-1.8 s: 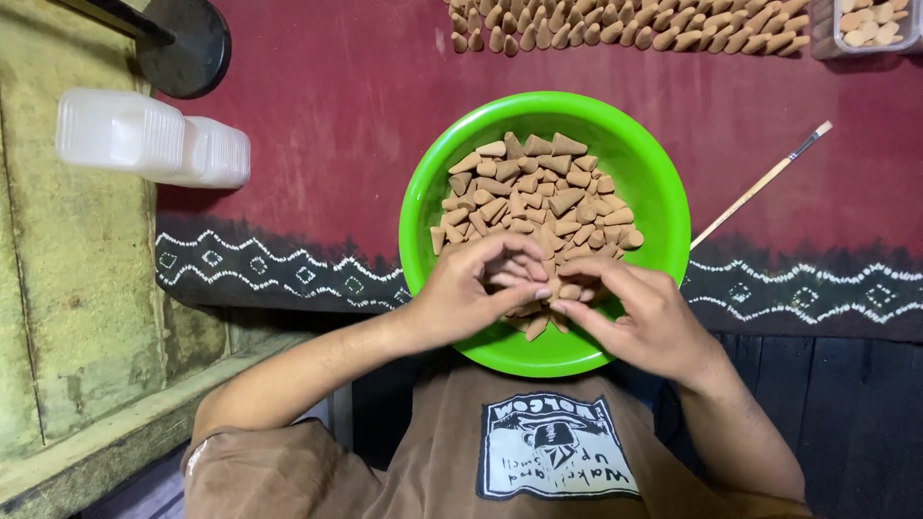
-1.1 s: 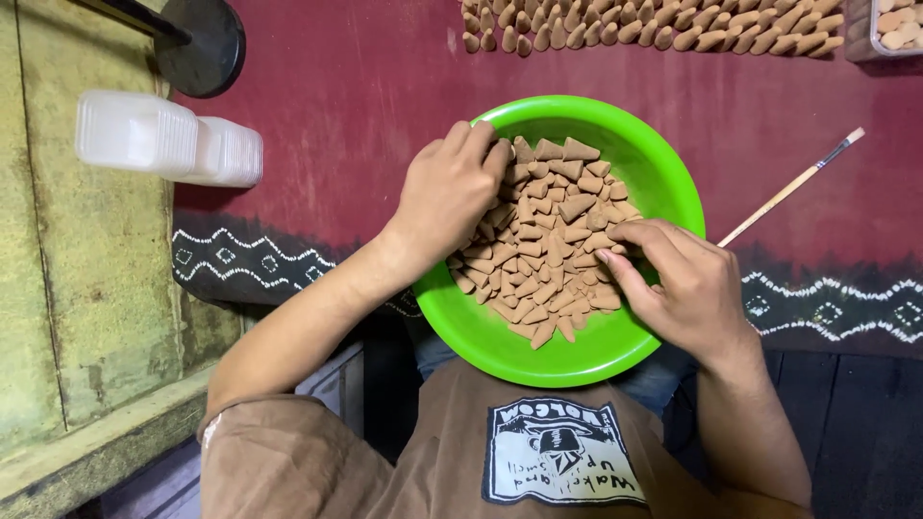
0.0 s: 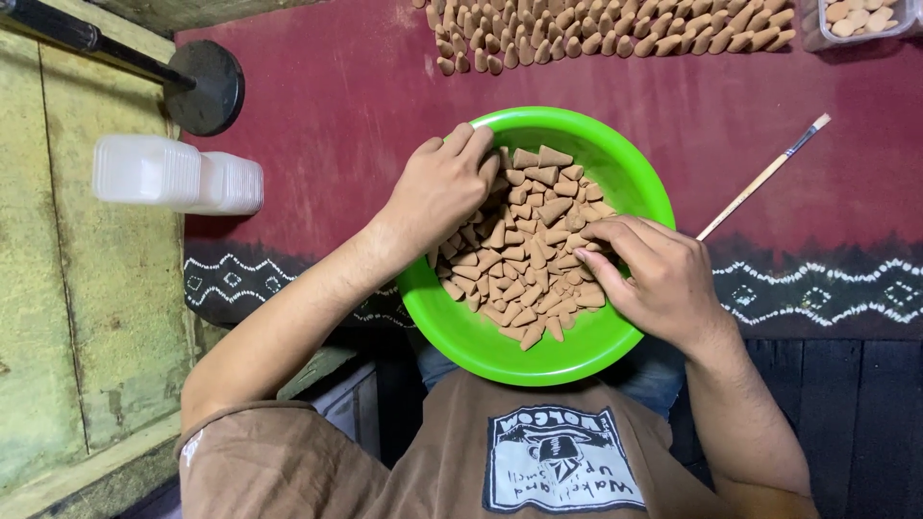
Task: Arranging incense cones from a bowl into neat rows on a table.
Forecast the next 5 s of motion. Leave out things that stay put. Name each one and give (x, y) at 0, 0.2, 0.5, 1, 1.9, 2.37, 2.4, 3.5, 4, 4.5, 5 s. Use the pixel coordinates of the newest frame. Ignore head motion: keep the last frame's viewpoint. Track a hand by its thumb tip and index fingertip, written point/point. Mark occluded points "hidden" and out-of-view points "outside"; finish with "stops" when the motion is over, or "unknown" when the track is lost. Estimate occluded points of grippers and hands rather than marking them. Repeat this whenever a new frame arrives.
tan incense cone: hidden hidden (494, 175) (399, 81) (416, 12) stops
tan incense cone: hidden hidden hidden hidden hidden hidden hidden hidden hidden (509, 241) (403, 42)
left hand: (481, 161)/(484, 165) (491, 169)/(492, 164) (496, 169)/(502, 151) (405, 79)/(403, 72) (406, 20)/outside (399, 40)/(380, 14) (400, 44)/(379, 22) (486, 291)/(489, 269) (486, 286)/(487, 259) (498, 251)/(502, 236) (414, 47)/(414, 37)
right hand: (589, 249)/(587, 235) (588, 249)/(588, 235) (588, 248)/(584, 234) (579, 249)/(587, 238) (577, 249)/(586, 240) (577, 250)/(584, 239) (577, 250)/(584, 239) (601, 254)/(592, 244) (563, 267)/(541, 247) (528, 250)/(512, 242) (592, 225)/(590, 214)

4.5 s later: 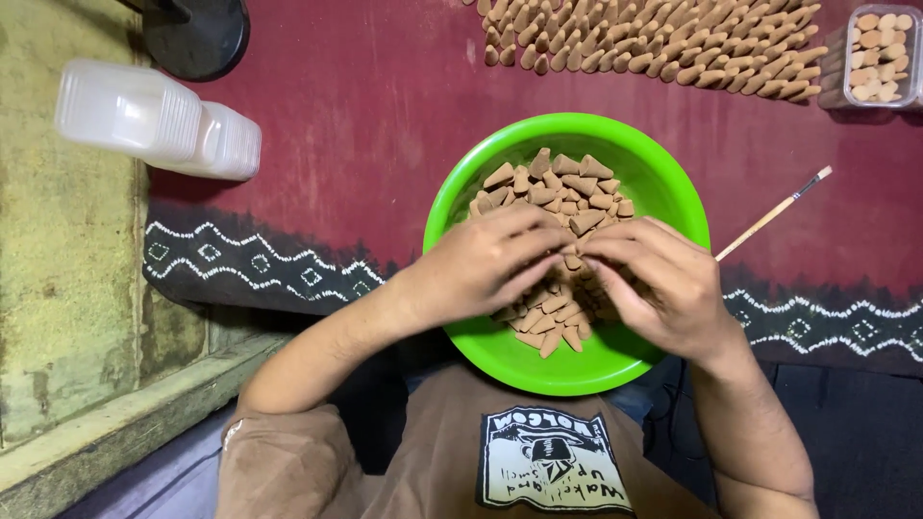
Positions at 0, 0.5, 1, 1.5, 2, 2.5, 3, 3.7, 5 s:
tan incense cone: (571, 249) (453, 21) (469, 10) stops
left hand: (561, 258)/(566, 243) (463, 29)/(466, 18) (469, 21)/(469, 10) (458, 37)/(450, 18) (394, 94)/(397, 89) (391, 100)/(391, 86) (400, 104)/(396, 85) (399, 105)/(395, 87) (457, 170)/(462, 153)
right hand: (588, 260)/(576, 250) (641, 242)/(642, 231) (642, 239)/(641, 235) (639, 242)/(640, 235) (576, 275)/(574, 231) (559, 244)/(501, 210) (556, 239)/(540, 232) (533, 259)/(466, 227) (545, 257)/(534, 247)

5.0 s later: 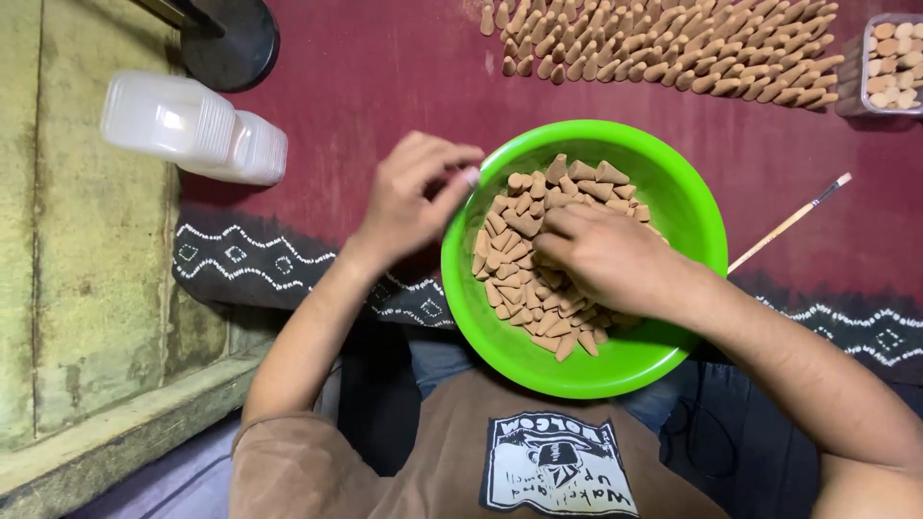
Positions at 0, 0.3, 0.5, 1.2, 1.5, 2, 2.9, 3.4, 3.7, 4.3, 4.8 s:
tan incense cone: hidden (580, 241) (602, 251) (511, 95) (487, 58) (492, 44) (491, 37) (490, 25) stops
left hand: (476, 172)/(482, 156) (576, 247)/(591, 228) (610, 254)/(621, 247) (508, 96)/(518, 83) (482, 61)/(491, 47) (498, 42)/(496, 39) (497, 46)/(492, 33) (552, 211)/(556, 184) (524, 263)/(543, 227) (530, 247)/(531, 234) (550, 259)/(544, 241)
right hand: (561, 258)/(550, 249) (586, 248)/(581, 230) (609, 257)/(610, 242) (646, 238)/(639, 209) (638, 243)/(631, 216) (642, 242)/(630, 221) (638, 245)/(637, 218) (637, 242)/(635, 211) (635, 240)/(633, 210) (637, 232)/(629, 209) (647, 235)/(640, 210)

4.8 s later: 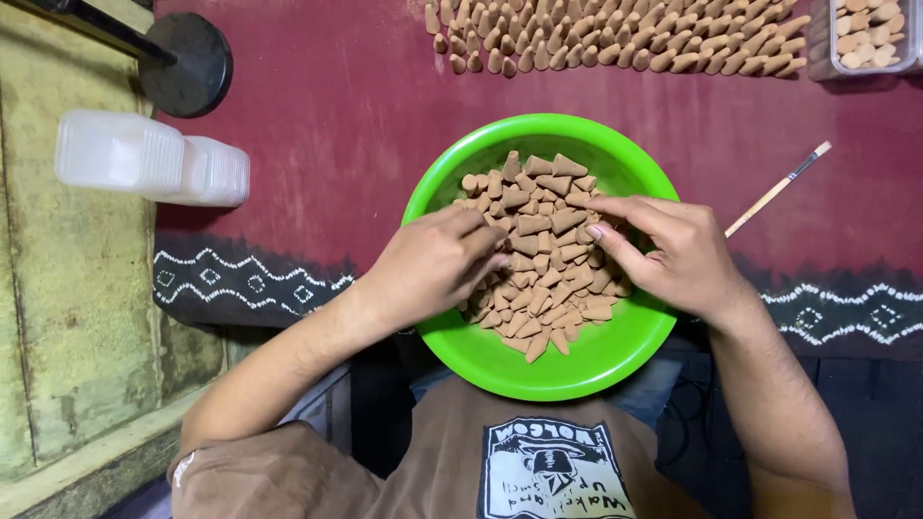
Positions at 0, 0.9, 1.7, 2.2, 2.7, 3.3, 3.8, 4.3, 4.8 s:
tan incense cone: hidden hidden hidden hidden (421, 73) (428, 47) hidden hidden hidden
left hand: (501, 260)/(496, 241) (473, 283)/(475, 255) (449, 279)/(447, 274) (416, 224)/(416, 218) (346, 141)/(346, 131) (352, 141)/(348, 126) (357, 140)/(354, 128) (367, 140)/(365, 135) (369, 144)/(370, 142)
right hand: (597, 227)/(586, 203) (586, 239)/(574, 211) (490, 242)/(492, 229) (487, 237)/(495, 233) (438, 75)/(424, 70) (438, 52)/(449, 53) (474, 189)/(478, 177) (587, 273)/(555, 266) (585, 306)/(575, 307)

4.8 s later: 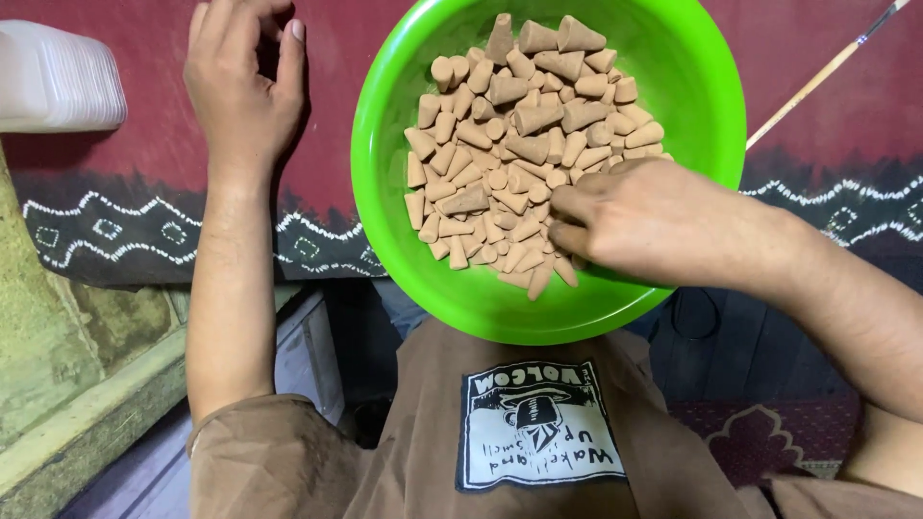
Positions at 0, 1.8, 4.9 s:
right hand: (598, 234)/(587, 237) (562, 263)/(525, 246) unknown

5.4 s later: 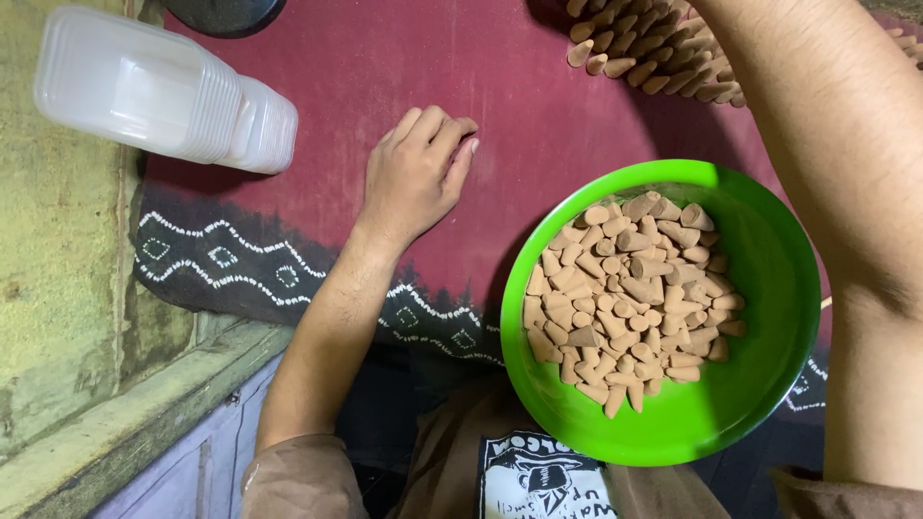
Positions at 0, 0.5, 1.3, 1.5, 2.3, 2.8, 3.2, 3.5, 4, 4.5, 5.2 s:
green plastic bowl: (660, 313) (660, 313) (670, 313) (662, 308) (667, 309) (659, 303) (655, 297) (661, 297) stops
left hand: (467, 143)/(471, 135) (480, 143)/(480, 132) (701, 282)/(713, 254) (727, 302)/(747, 271) (684, 361)/(691, 331) (686, 341)/(705, 312) (683, 322)/(725, 325) (682, 302)/(703, 298) (665, 375)/(677, 355) (638, 390)/(677, 357) (711, 364)/(724, 352)

